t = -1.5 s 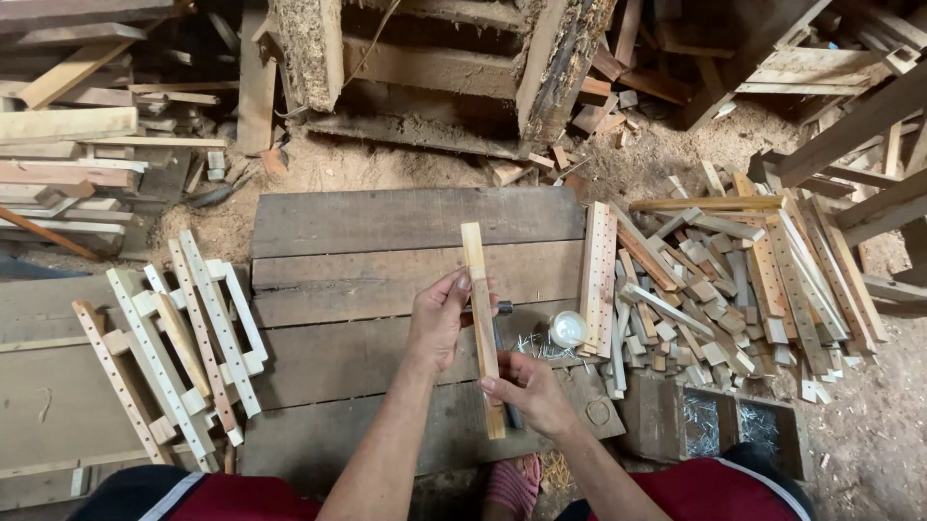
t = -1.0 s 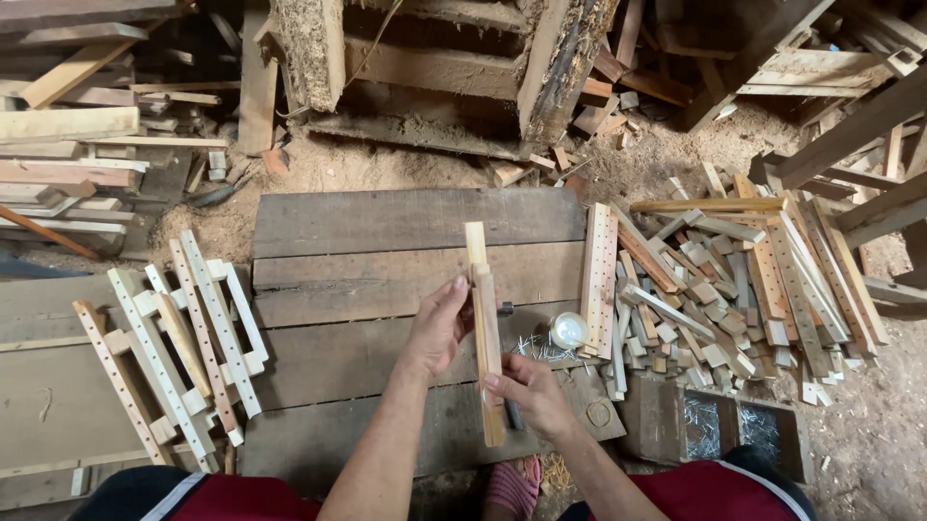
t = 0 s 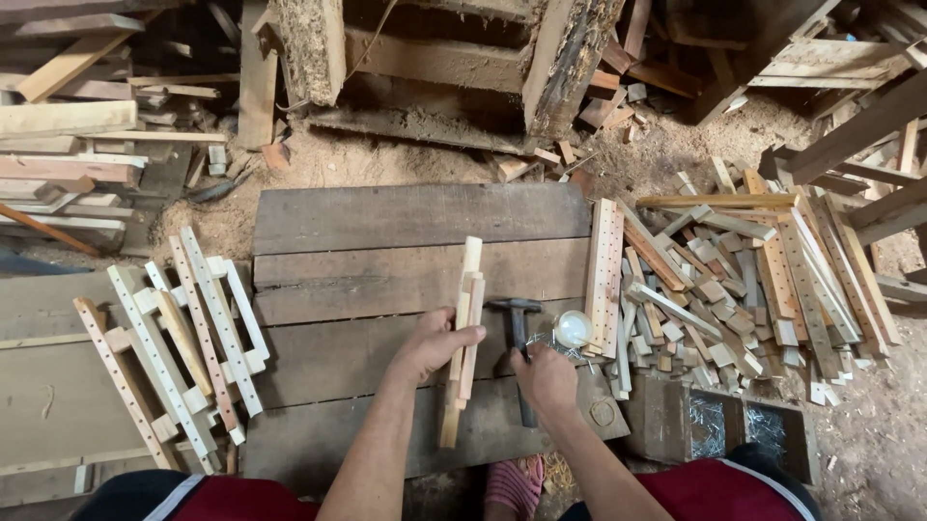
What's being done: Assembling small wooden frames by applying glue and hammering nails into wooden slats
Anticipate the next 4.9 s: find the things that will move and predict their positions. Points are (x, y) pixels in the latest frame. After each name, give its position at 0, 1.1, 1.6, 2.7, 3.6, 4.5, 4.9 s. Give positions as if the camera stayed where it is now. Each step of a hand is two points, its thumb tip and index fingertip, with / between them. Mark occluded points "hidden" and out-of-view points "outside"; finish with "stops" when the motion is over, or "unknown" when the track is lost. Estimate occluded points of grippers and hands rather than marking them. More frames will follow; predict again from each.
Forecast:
wooden frame with perforated yellowish slat: (463, 342) (512, 386) (464, 344) (471, 293) (458, 326) stops
dark metal hammer: (520, 350) (526, 317) (526, 317) (526, 317) (526, 317) (527, 335) (541, 332)
left hand: (491, 334)/(475, 321) (501, 367)/(542, 374) (479, 329)/(456, 322) (453, 300)/(450, 291) (469, 306)/(460, 286) (463, 295)/(466, 291) (467, 296)/(469, 290)
right hand: (514, 356)/(525, 364) (563, 344)/(516, 334) (473, 322)/(472, 324) (468, 315)/(471, 318) (539, 345)/(535, 348) (505, 355)/(529, 343) (521, 346)/(522, 350)

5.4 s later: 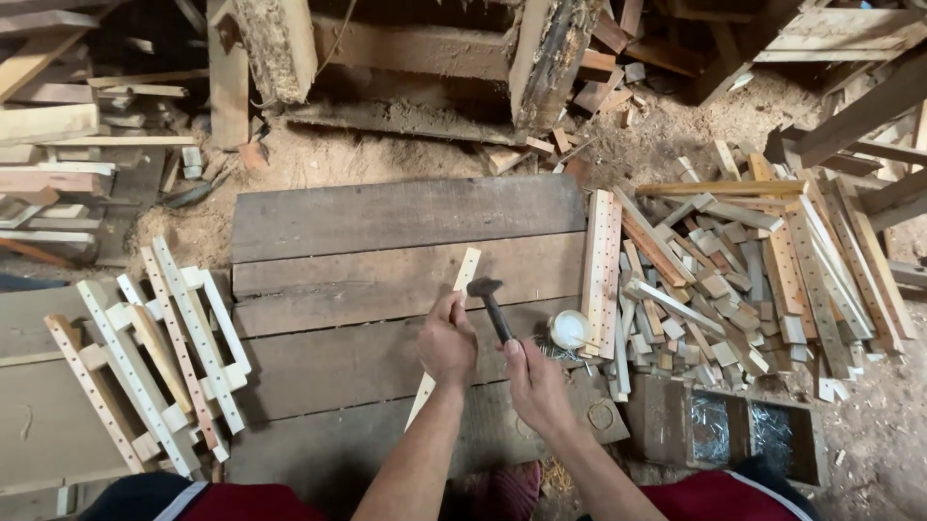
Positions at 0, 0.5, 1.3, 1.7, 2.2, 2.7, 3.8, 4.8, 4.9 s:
wooden frame with perforated yellowish slat: (442, 339) (441, 339) (438, 342) (442, 343) (439, 344) (405, 316) (403, 368) stops
dark metal hammer: (500, 324) (488, 327) (497, 327) (489, 326) (480, 323) (503, 335) stops
left hand: (457, 301)/(465, 297) (458, 302)/(461, 303) (455, 307)/(448, 296) (456, 309)/(448, 299) (452, 310)/(445, 297) (385, 307)/(369, 311) (450, 343)/(444, 336) (444, 331)/(446, 331) (440, 330)/(442, 330)
right hand: (512, 346)/(495, 353) (499, 342)/(488, 356) (511, 351)/(495, 360) (491, 342)/(491, 361) (495, 333)/(492, 352) (482, 344)/(484, 345) (527, 296)/(530, 294) (481, 324)/(489, 317) (500, 338)/(516, 326)

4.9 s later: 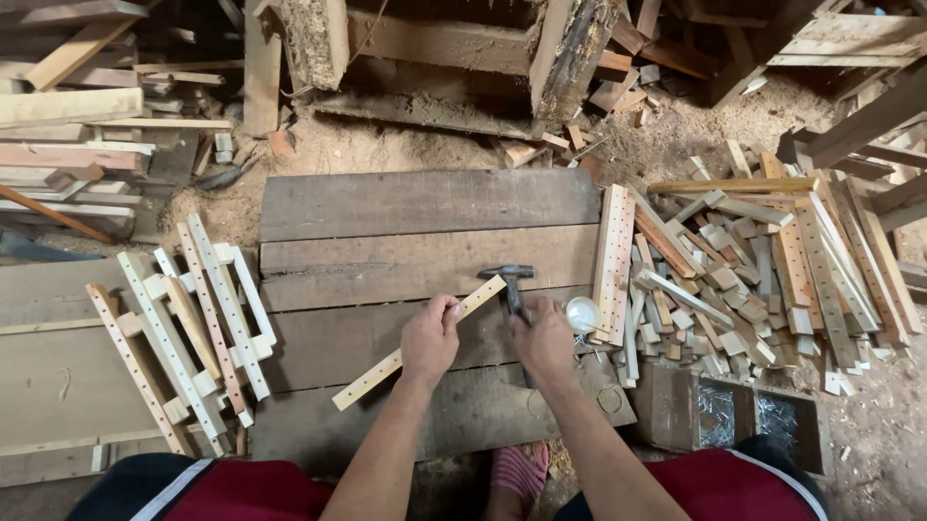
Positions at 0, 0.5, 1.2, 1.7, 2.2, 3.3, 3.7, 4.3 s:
wooden frame with perforated yellowish slat: (419, 343) (419, 343) (417, 345) (415, 344) (415, 343) (411, 338) (302, 331) (231, 308)
dark metal hammer: (519, 313) (532, 292) (496, 339) (507, 336) (511, 342) (524, 305) stops
left hand: (456, 309)/(457, 310) (458, 312)/(462, 310) (462, 311)/(460, 310) (461, 321)/(451, 313) (460, 323)/(453, 309) (426, 335)/(420, 331) (312, 323)/(311, 321) (266, 331)/(273, 340)
right hand: (512, 322)/(528, 311) (524, 313)/(529, 316) (503, 361)/(500, 371) (515, 362)/(499, 364) (510, 367)/(499, 370) (517, 331)/(532, 313) (353, 368)/(340, 357) (274, 342)/(274, 321)

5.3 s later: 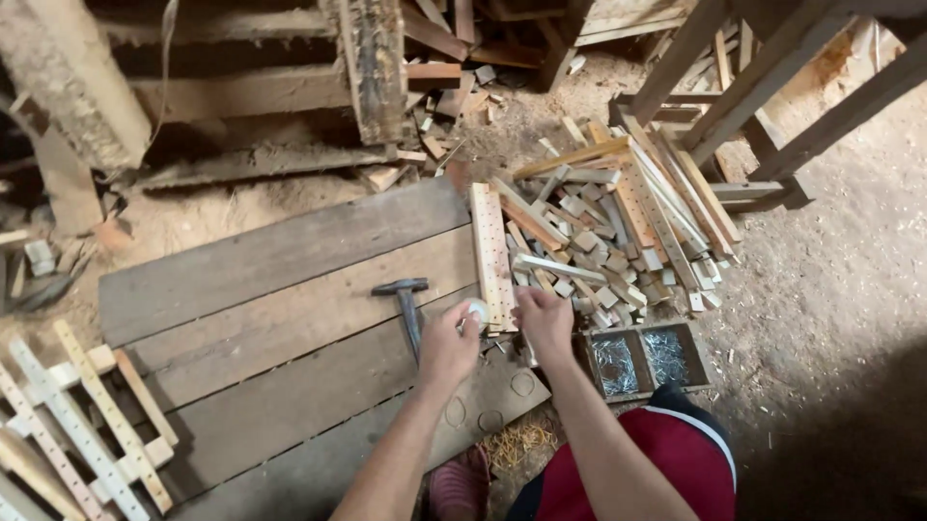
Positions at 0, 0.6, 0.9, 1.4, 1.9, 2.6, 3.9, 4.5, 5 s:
dark metal hammer: (411, 324) (411, 324) (411, 324) (411, 324) (411, 324) (411, 324) (450, 318) (434, 364) (435, 350)
short pale wooden slat: (561, 268) (597, 279) (593, 281) (440, 314) (366, 389) (361, 391) (361, 387) (359, 389) (354, 385)
left hand: (477, 314)/(472, 302) (501, 310)/(499, 299) (484, 314)/(484, 303) (460, 325)/(450, 318) (405, 365)/(397, 355) (409, 362)/(401, 346) (398, 355)/(401, 348) (401, 354)/(402, 352) (396, 353)/(394, 342)
right hand: (523, 293)/(519, 295) (586, 282)/(584, 290) (584, 284)/(583, 292) (452, 386)/(452, 386) (458, 340)/(459, 336) (452, 340)/(453, 337) (448, 338)/(456, 337) (444, 388)/(450, 408) (444, 378)/(444, 386)

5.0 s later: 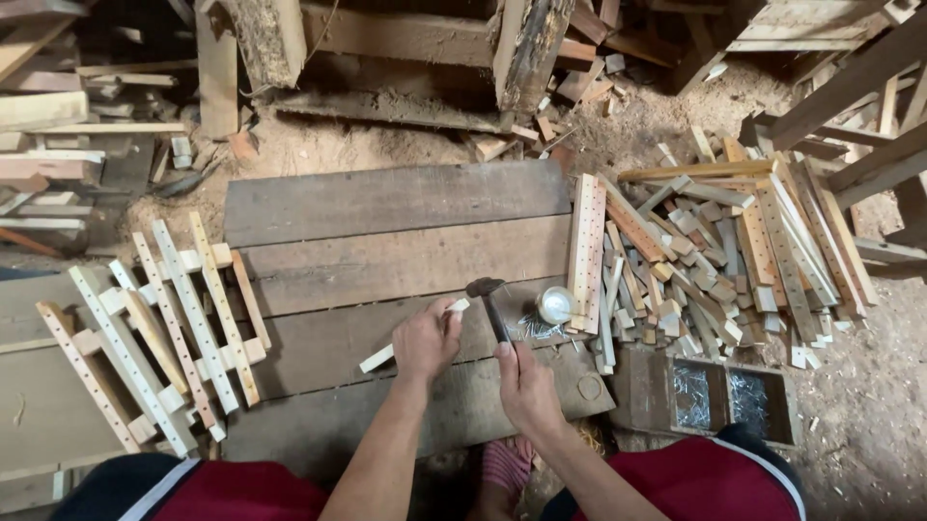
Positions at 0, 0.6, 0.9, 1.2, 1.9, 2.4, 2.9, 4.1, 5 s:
dark metal hammer: (497, 321) (480, 315) (481, 309) (492, 315) (482, 317) (493, 337) (487, 339) (499, 331) (469, 323)
short pale wooden slat: (414, 336) (407, 325) (407, 323) (407, 324) (406, 325) (399, 328) stops
left hand: (456, 315)/(454, 304) (451, 297)/(447, 295) (453, 291)/(452, 295) (450, 305)/(445, 299) (446, 307)/(448, 297) (435, 312)/(433, 302) (441, 311)/(437, 293) (434, 303)/(438, 299) (439, 302)/(436, 297)
right hand: (504, 350)/(498, 359) (488, 338)/(491, 354) (489, 336)/(487, 350) (497, 344)/(486, 350) (485, 341)/(491, 356) (489, 336)/(503, 359) (511, 307)/(508, 318) (492, 325)/(488, 345) (476, 346)/(478, 362)

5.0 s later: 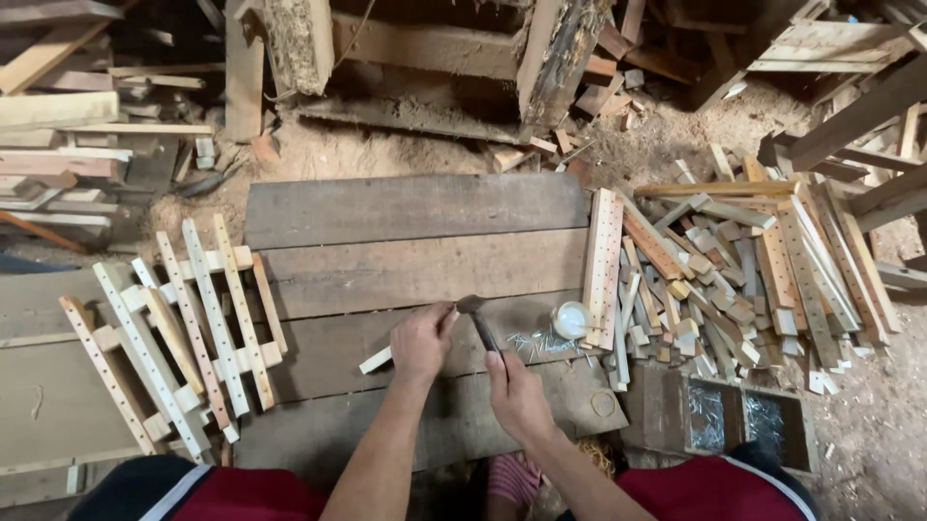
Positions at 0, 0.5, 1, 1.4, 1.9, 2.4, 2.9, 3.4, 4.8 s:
dark metal hammer: (485, 334) (490, 338) (485, 333) (514, 334) (514, 339) (514, 339) (514, 339) (514, 339) (513, 319)
short pale wooden slat: (411, 340) (409, 339) (411, 339) (423, 316) (448, 318) (424, 344) stops
left hand: (455, 312)/(452, 307) (449, 321)/(451, 305) (452, 317)/(448, 307) (433, 325)/(426, 330) (446, 320)/(412, 303) (463, 334)/(459, 323) (462, 336)/(458, 325) (465, 330)/(465, 317) (461, 322)/(463, 315)
right hand: (492, 358)/(493, 375) (494, 368)/(493, 361) (486, 353)/(493, 367) (515, 332)/(507, 357) (493, 347)/(486, 346) (538, 355)/(540, 354) (535, 353)/(538, 353) (482, 318)/(483, 317) (517, 351)/(510, 361)

